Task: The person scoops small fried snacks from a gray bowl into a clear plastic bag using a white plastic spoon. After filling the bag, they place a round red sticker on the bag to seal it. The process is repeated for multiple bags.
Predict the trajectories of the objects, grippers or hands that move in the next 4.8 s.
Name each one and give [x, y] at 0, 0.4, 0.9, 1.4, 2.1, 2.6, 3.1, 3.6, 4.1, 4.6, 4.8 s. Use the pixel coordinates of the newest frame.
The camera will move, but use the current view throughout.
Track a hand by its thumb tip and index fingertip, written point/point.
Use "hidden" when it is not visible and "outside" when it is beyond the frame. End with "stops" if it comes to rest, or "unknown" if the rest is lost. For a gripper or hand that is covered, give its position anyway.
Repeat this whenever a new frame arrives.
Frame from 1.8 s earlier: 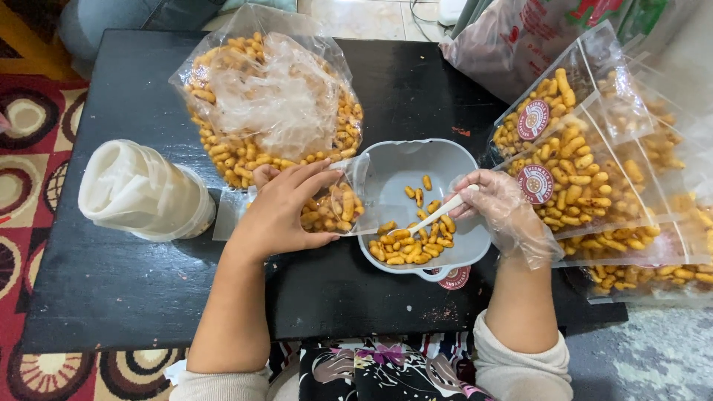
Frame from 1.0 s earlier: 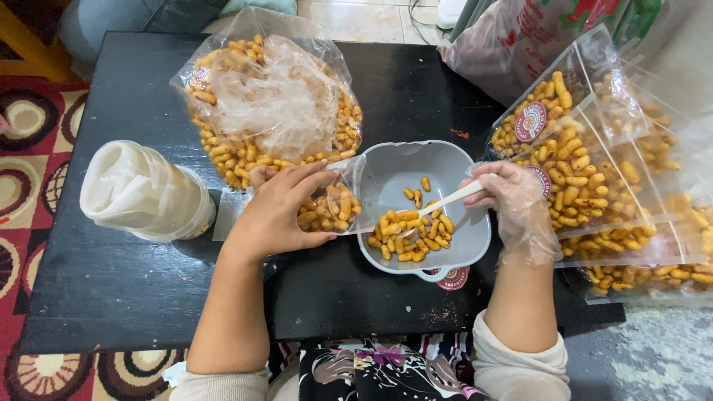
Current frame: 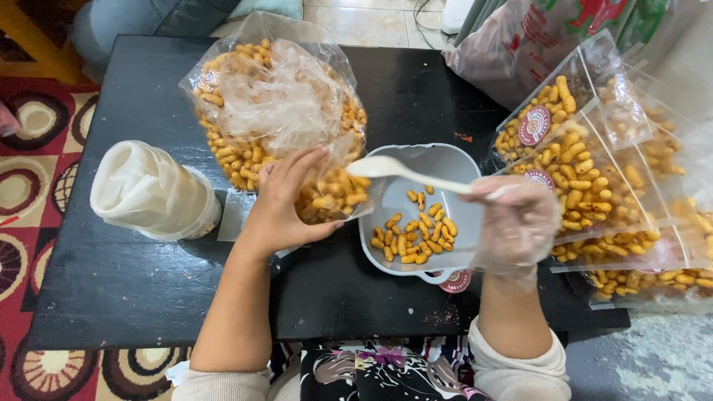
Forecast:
white plastic spoon: [414, 176] [432, 194] [415, 207] [414, 213] [416, 166] [418, 116] stops
gray square bowl: [423, 209] [423, 209] [423, 209] [423, 210] [436, 153] [429, 103] stops
small clear zip bag of snacks: [329, 194] [307, 185] [316, 187] [325, 187] [329, 188] [333, 191] [334, 194] [351, 193] [371, 169] stops
left hand: [337, 233]/[326, 153] [329, 205]/[272, 123] [347, 214]/[268, 131] [355, 217]/[281, 137] [360, 217]/[288, 147] [363, 220]/[293, 153] [325, 199]/[290, 150] [321, 177]/[326, 163] [342, 183]/[337, 169] stops
right hand: [502, 200]/[497, 200] [472, 182]/[470, 178] [441, 223]/[441, 218] [471, 185]/[483, 174] [495, 157]/[500, 133] [486, 96]/[482, 86] [442, 112]/[448, 92] [382, 196]/[381, 193] [398, 168]/[400, 172] [420, 204]/[423, 194] [444, 258]/[452, 248]

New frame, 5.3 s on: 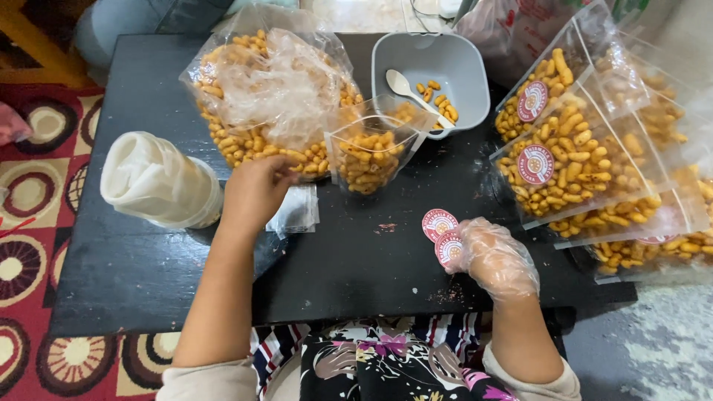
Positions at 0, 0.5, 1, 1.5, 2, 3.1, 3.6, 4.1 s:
round red label: [439, 225] [439, 225] [437, 224] [426, 227] [425, 227] [421, 214] [384, 205] [373, 209]
small clear plastic sleeve: hidden [289, 207] [289, 204] [290, 204] [289, 205] [278, 208] [346, 234] [364, 215]
left hand: [295, 182]/[298, 169] [298, 215]/[278, 186] [307, 217]/[280, 193] [303, 215]/[286, 194] [303, 218]/[282, 192] [273, 185]/[275, 179] [344, 217]/[348, 212] [358, 212]/[365, 212]
right hand: [444, 273]/[459, 238] [444, 271]/[462, 235] [432, 244]/[440, 229] [419, 223]/[427, 215] [415, 222]/[425, 216] [426, 208]/[429, 197] [402, 207]/[399, 203] [370, 216]/[375, 209]

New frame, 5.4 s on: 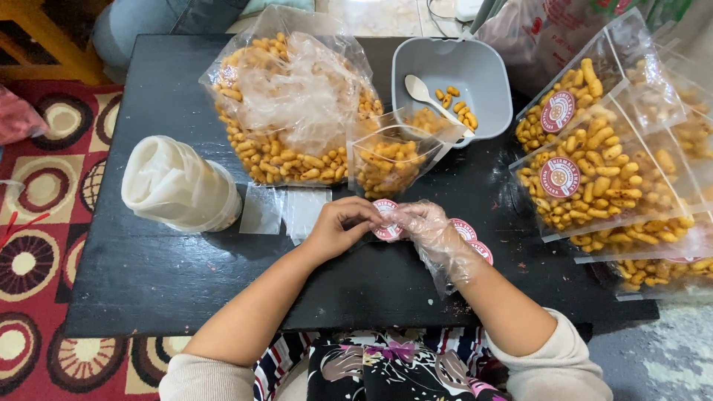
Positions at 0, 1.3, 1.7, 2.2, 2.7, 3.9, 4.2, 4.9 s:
right hand: [389, 214]/[388, 218] [382, 226]/[382, 223] [387, 220]/[384, 218] [386, 225]/[383, 223] [385, 222]/[383, 221] [382, 231]/[383, 223] [379, 235]/[381, 225] [388, 220]/[386, 220]

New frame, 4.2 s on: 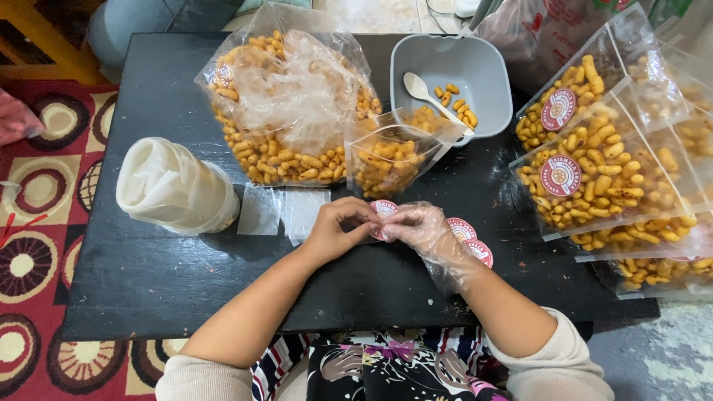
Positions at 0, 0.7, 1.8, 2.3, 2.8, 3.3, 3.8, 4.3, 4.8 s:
left hand: [375, 223]/[378, 218] [380, 231]/[379, 221] [379, 231]/[377, 220] [376, 225]/[378, 222] [380, 231]/[378, 224] [381, 237]/[378, 225] [385, 244]/[381, 232] stops
right hand: [378, 236]/[380, 225] [387, 220]/[385, 220] [384, 233]/[382, 224] [381, 230]/[382, 227] [387, 231]/[382, 229] [383, 249]/[382, 240] [390, 225]/[389, 224] [390, 234]/[388, 230] [391, 234]/[387, 231]

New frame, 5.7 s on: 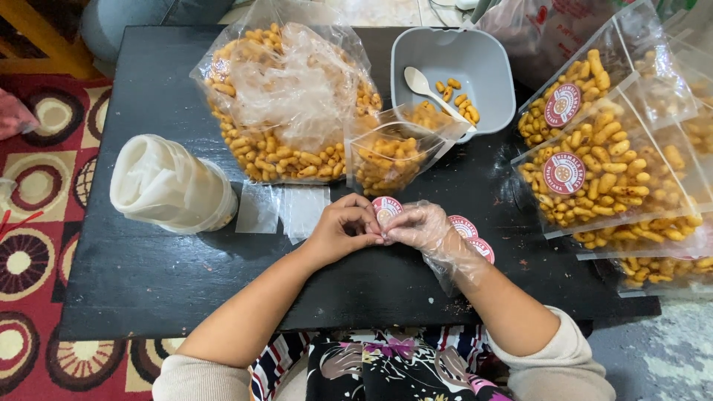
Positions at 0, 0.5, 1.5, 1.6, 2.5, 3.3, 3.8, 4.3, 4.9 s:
round red label: [387, 215] [391, 207] [392, 208] [401, 208] [394, 213] [404, 212] [402, 213] stops
small clear plastic sleeve: [381, 228] [380, 223] [378, 229] [371, 228] [372, 235] [364, 228] stops
left hand: [385, 240]/[378, 230] [368, 221]/[378, 217] [384, 228]/[382, 217] [378, 225]/[371, 203] [383, 227]/[380, 218] [379, 228]/[360, 194] [375, 226]/[359, 199] [377, 227]/[365, 202] [379, 229]/[365, 202]
right hand: [387, 237]/[387, 227] [381, 227]/[381, 219] [394, 216]/[392, 223] [395, 217]/[408, 227] [381, 231]/[383, 225] [401, 215]/[404, 193] [390, 226]/[399, 210] stops

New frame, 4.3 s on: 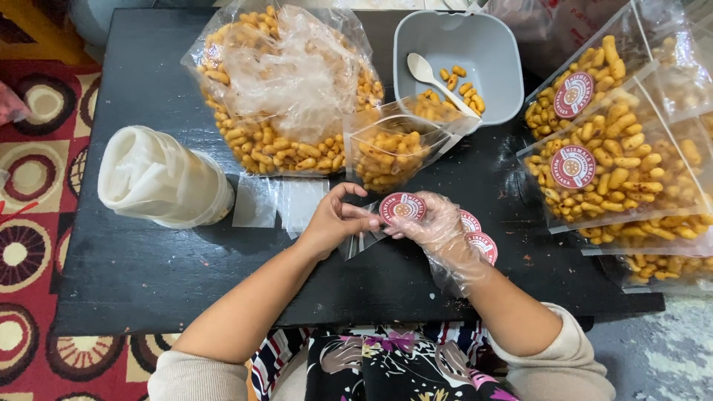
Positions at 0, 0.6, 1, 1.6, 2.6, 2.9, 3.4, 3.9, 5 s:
round red label: [402, 209] [400, 213] [404, 212] [406, 212] [403, 213] [404, 215] [403, 220] [399, 228] [412, 211]
right hand: [391, 221]/[400, 203] [392, 222]/[401, 200] [390, 224]/[399, 201] [386, 223]/[397, 207] [382, 224]/[395, 207] [380, 225]/[393, 208] [388, 227]/[392, 215] [386, 230]/[386, 216] [404, 214]/[413, 200]

